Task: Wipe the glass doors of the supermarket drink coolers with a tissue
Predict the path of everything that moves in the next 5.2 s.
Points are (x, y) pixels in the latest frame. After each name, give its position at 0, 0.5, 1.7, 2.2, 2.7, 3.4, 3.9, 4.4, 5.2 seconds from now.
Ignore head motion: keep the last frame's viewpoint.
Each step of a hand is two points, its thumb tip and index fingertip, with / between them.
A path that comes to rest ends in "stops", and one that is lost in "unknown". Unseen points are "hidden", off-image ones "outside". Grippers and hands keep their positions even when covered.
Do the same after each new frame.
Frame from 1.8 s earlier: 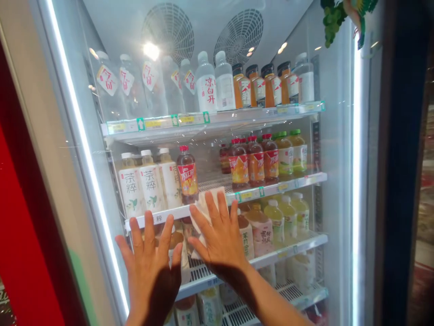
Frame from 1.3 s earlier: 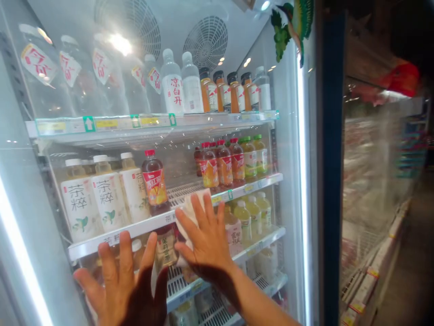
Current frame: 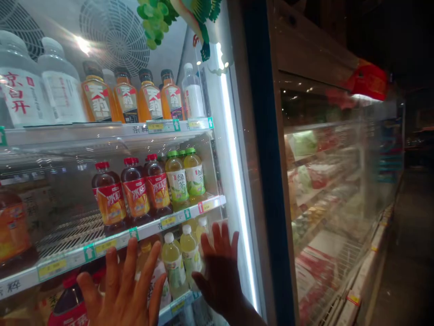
white tissue: (213, 243) (161, 236) outside (46, 307) (178, 213) (162, 191) outside outside outside
left hand: (153, 272)/(156, 245) (94, 317)/(75, 290) unknown
right hand: (195, 256)/(202, 221) (134, 281)/(144, 238) outside outside/(13, 295) (161, 249)/(163, 218) (146, 231)/(146, 198) outside outside outside

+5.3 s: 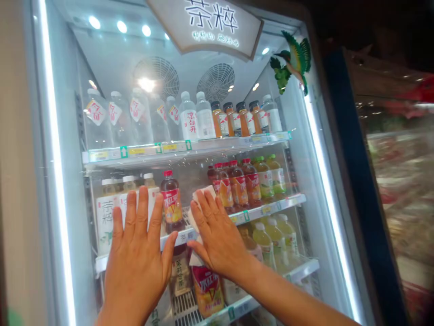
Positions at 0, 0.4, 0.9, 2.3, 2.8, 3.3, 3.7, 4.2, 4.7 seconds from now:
white tissue: (203, 208) (279, 186) (327, 166) (248, 217) (206, 246) (214, 263) (254, 260) (329, 253) (352, 228)
left hand: (172, 227)/(163, 193) (256, 208)/(261, 176) (308, 197)/(311, 171) (210, 257)/(213, 229) (171, 276)/(169, 248) (184, 302)/(179, 270) (229, 296)/(228, 262) (288, 263)/(285, 234) (322, 268)/(322, 241)
right hand: (189, 222)/(199, 184) (260, 199)/(273, 167) (310, 187)/(327, 158) (224, 239)/(240, 207) (184, 266)/(196, 233) (193, 291)/(208, 256) (234, 286)/(248, 255) (303, 256)/(316, 229) (334, 253)/(348, 229)

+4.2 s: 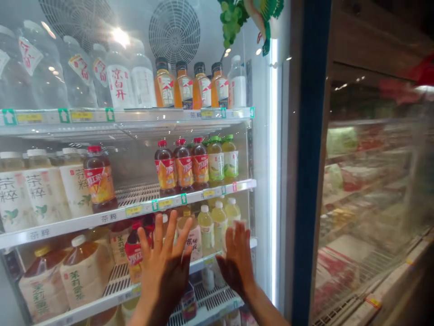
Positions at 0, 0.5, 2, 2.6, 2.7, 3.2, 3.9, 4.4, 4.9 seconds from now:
white tissue: (236, 235) (274, 212) (101, 241) (117, 241) (125, 237) (189, 233) (254, 221) (239, 191) (156, 183)
left hand: (192, 244)/(191, 218) (227, 248)/(232, 225) (62, 291)/(52, 271) (59, 290)/(28, 277) (73, 285)/(41, 272) (139, 250)/(120, 233) (203, 235)/(199, 215) (188, 231)/(185, 210) (90, 226)/(72, 198)
right hand: (218, 236)/(231, 214) (252, 234)/(269, 214) (88, 258)/(88, 232) (100, 265)/(97, 242) (111, 261)/(108, 238) (174, 235)/(176, 213) (238, 220)/(247, 201) (218, 206)/(236, 182) (127, 222)/(138, 182)

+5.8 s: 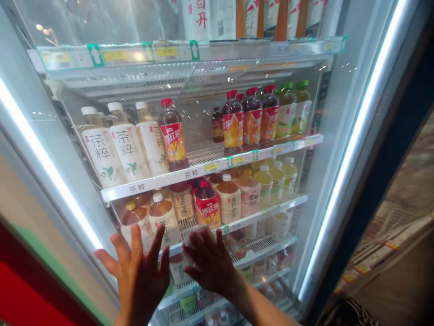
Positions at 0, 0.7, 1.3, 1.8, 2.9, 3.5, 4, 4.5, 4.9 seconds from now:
white tissue: (198, 244) (294, 214) (335, 209) (350, 134) (142, 3) outside outside outside (389, 33)
left hand: (164, 243)/(161, 225) (260, 246)/(282, 230) (290, 234)/(305, 219) (285, 213)/(302, 192) (94, 22)/outside (208, 18)/outside (330, 38)/outside (355, 41)/outside (326, 72)/(347, 21)
right hand: (181, 262)/(179, 234) (270, 229)/(284, 209) (314, 215)/(335, 197) (308, 168)/(344, 136) (113, 32)/outside outside (330, 26)/outside (370, 8)/outside (345, 52)/outside

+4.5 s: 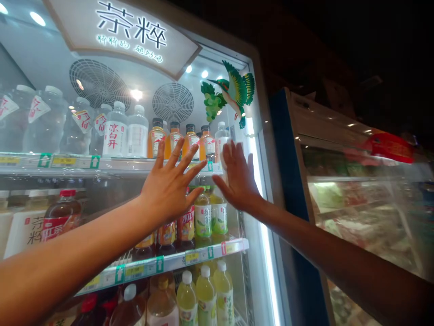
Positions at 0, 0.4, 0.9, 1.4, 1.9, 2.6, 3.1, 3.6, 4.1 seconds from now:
white tissue: (229, 163) (223, 187) (143, 162) outside outside (153, 267) (244, 253) (267, 278) (174, 255)
left hand: (203, 187)/(206, 160) (180, 208)/(187, 176) (97, 227)/(116, 188) outside outside (121, 317)/(113, 278) (209, 287)/(209, 253) (205, 300)/(212, 265) outside/(96, 298)
right hand: (215, 167)/(229, 136) (205, 190)/(219, 156) (116, 202)/(130, 154) outside outside (131, 294)/(133, 259) (231, 271)/(236, 243) (249, 290)/(257, 261) (140, 303)/(157, 262)

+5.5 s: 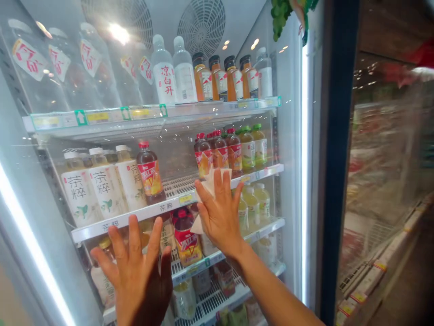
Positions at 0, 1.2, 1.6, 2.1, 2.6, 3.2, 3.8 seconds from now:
white tissue: (214, 192) (315, 201) (302, 219) (230, 208) (147, 249) (166, 196) (252, 106)
left hand: (162, 251)/(159, 226) (286, 222)/(290, 200) (260, 230)/(266, 207) (194, 253)/(197, 230) (116, 290)/(109, 272) (141, 247)/(131, 225) (222, 167)/(234, 135)
right hand: (199, 217)/(195, 198) (295, 210)/(310, 189) (286, 217)/(300, 196) (208, 231)/(220, 205) (136, 267)/(122, 247) (163, 244)/(144, 211) (234, 151)/(233, 111)

